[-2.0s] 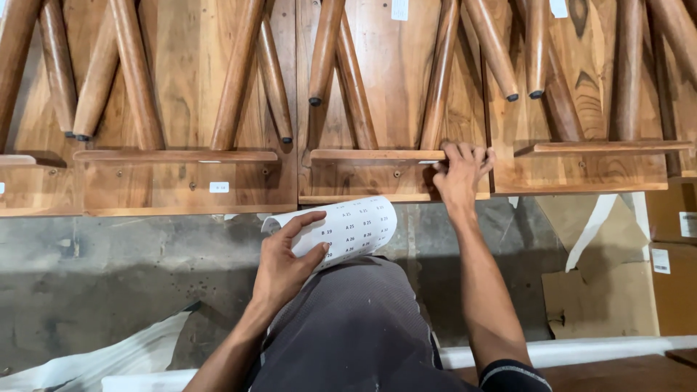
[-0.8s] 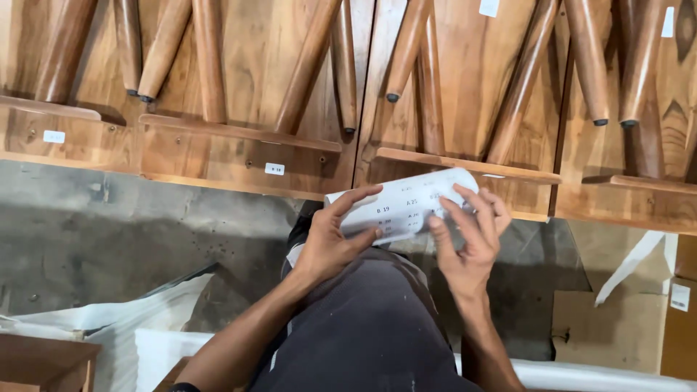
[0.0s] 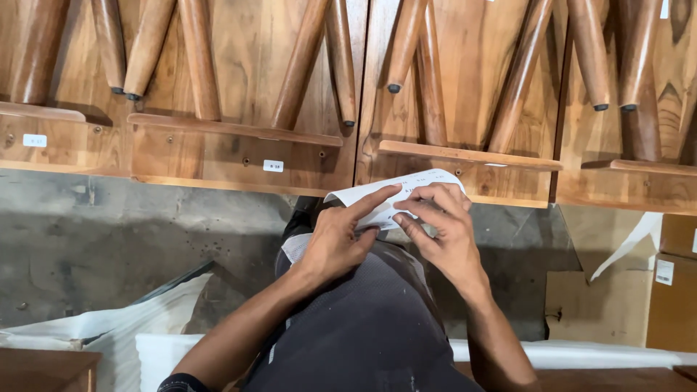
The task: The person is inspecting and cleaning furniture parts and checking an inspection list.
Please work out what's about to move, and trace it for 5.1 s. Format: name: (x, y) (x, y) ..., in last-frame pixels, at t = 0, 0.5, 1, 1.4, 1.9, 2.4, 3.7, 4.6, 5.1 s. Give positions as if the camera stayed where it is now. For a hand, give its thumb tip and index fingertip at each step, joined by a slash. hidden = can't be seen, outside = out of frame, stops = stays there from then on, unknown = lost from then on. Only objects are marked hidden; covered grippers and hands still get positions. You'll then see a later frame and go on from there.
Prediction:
white sheet of numbered labels: (394, 196) (357, 195) (343, 192) (348, 190) (373, 201) (427, 229) (638, 246) (683, 249) (689, 254)
left hand: (373, 231)/(394, 182) (332, 225)/(339, 179) (323, 225)/(326, 178) (327, 227)/(332, 180) (342, 230)/(357, 187) (390, 242)/(414, 213) (618, 252)/(673, 207) (657, 261)/(667, 211) (666, 268)/(675, 219)
right hand: (395, 221)/(396, 205) (481, 187)/(484, 183) (481, 181)/(485, 174) (468, 216)/(477, 179) (455, 212)/(462, 179) (450, 211)/(484, 176) (632, 257)/(644, 249) (692, 181)/outside (688, 181)/outside

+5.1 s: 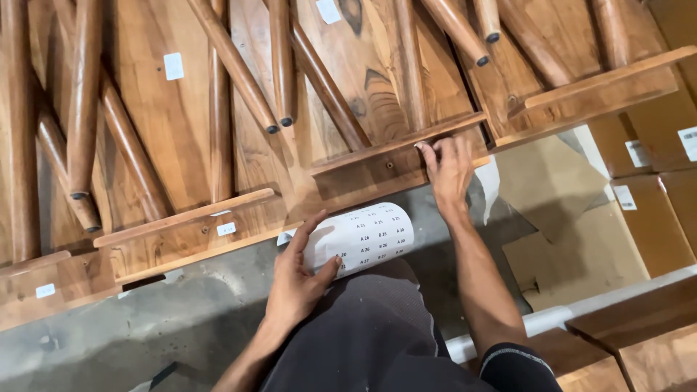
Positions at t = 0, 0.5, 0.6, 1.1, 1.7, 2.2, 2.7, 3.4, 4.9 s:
white sheet of numbered labels: (357, 237) (348, 236) (348, 235) (345, 230) (349, 227) (347, 233) (345, 235) (339, 238) (327, 241)
left hand: (338, 261)/(325, 211) (330, 258)/(317, 210) (330, 257)/(318, 207) (330, 249)/(317, 202) (332, 247)/(323, 200) (331, 253)/(321, 208) (332, 258)/(322, 215) (327, 259)/(318, 215) (313, 252)/(290, 208)
right hand: (423, 146)/(434, 148) (424, 141)/(439, 122) (433, 141)/(440, 123) (409, 155)/(439, 123) (439, 139)/(437, 124) (416, 149)/(439, 122) (424, 145)/(438, 124) (438, 145)/(438, 123) (421, 164)/(421, 158)

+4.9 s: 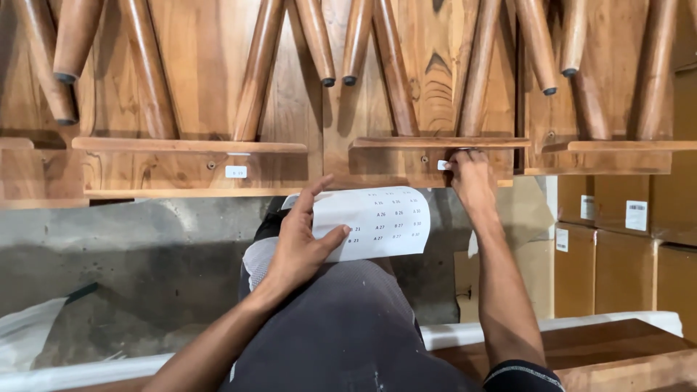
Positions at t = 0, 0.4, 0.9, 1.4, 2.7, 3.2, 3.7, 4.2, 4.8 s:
white sheet of numbered labels: (365, 223) (364, 225) (371, 227) (388, 226) (489, 231) (563, 228) (582, 234) (579, 235) (575, 231)
small white number sticker: hidden hidden hidden hidden (571, 218) (651, 161) (658, 157) (649, 156) (638, 153)
left hand: (347, 229)/(334, 177) (346, 230)/(333, 178) (351, 234)/(338, 179) (369, 231)/(382, 208) (476, 235)/(486, 200) (546, 243)/(539, 211) (563, 244)/(557, 213) (561, 246)/(554, 215) (556, 243)/(550, 213)
right hand: (451, 167)/(453, 161) (447, 165)/(452, 157) (440, 170)/(448, 171) (439, 197)/(439, 175) (575, 229)/(580, 229) (646, 165)/(654, 163) (642, 155)/(654, 158) (637, 154)/(645, 158) (633, 148)/(650, 137)

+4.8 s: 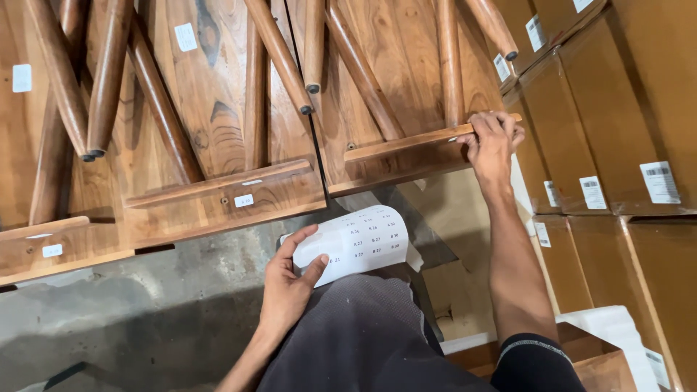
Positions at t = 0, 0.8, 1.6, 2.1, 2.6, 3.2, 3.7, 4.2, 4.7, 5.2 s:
white sheet of numbered labels: (352, 242) (353, 238) (349, 233) (340, 226) (347, 226) (332, 226) (305, 222) (320, 220) (335, 229) (323, 229)
left hand: (327, 259)/(319, 228) (330, 253)/(322, 225) (330, 244)/(322, 217) (331, 241)/(324, 215) (342, 243)/(334, 216) (306, 240)/(300, 211) (311, 235)/(304, 191) (313, 225)/(304, 181) (303, 220)/(279, 180) (315, 227)/(285, 190)

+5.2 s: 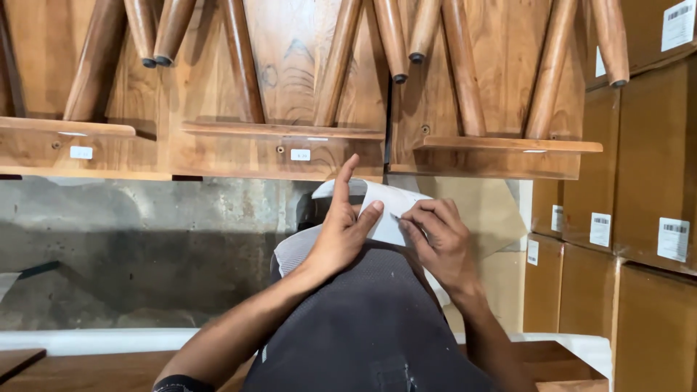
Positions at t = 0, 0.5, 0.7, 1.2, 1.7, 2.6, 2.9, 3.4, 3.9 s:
white sheet of numbered labels: (387, 211) (401, 220) (399, 219) (398, 218) (403, 218) (412, 224) (419, 227) (395, 217) (327, 215)
left hand: (379, 207)/(354, 159) (372, 210)/(347, 167) (368, 210)/(342, 169) (369, 209)/(341, 168) (370, 207)/(344, 166) (380, 212)/(359, 168) (388, 216)/(369, 170) (365, 220)/(357, 193) (290, 217)/(296, 204)
right hand: (404, 223)/(408, 212) (510, 166)/(511, 163) (501, 159)/(503, 157) (499, 160)/(497, 156) (497, 195)/(500, 159) (478, 195)/(491, 156) (480, 201)/(476, 177) (448, 232)/(442, 225) (437, 279)/(441, 260)

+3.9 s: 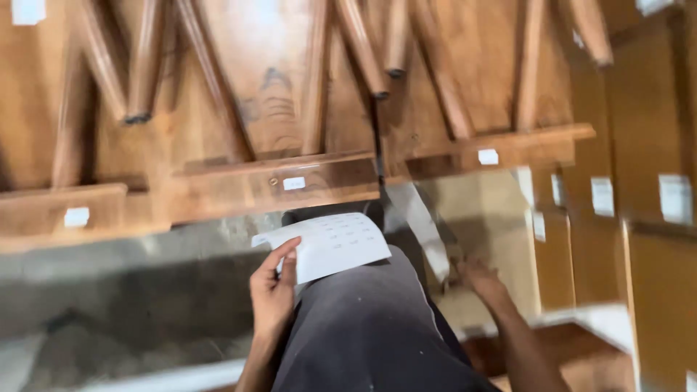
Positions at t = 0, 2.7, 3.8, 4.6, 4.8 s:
white sheet of numbered labels: (330, 245) outside outside outside outside
white cleaning rag: hidden (128, 309) outside outside outside
left hand: (293, 253)/(298, 239) outside outside outside outside
right hand: (449, 280)/(450, 259) (154, 283)/(164, 296) (280, 338)/(290, 363) (490, 383)/outside outside

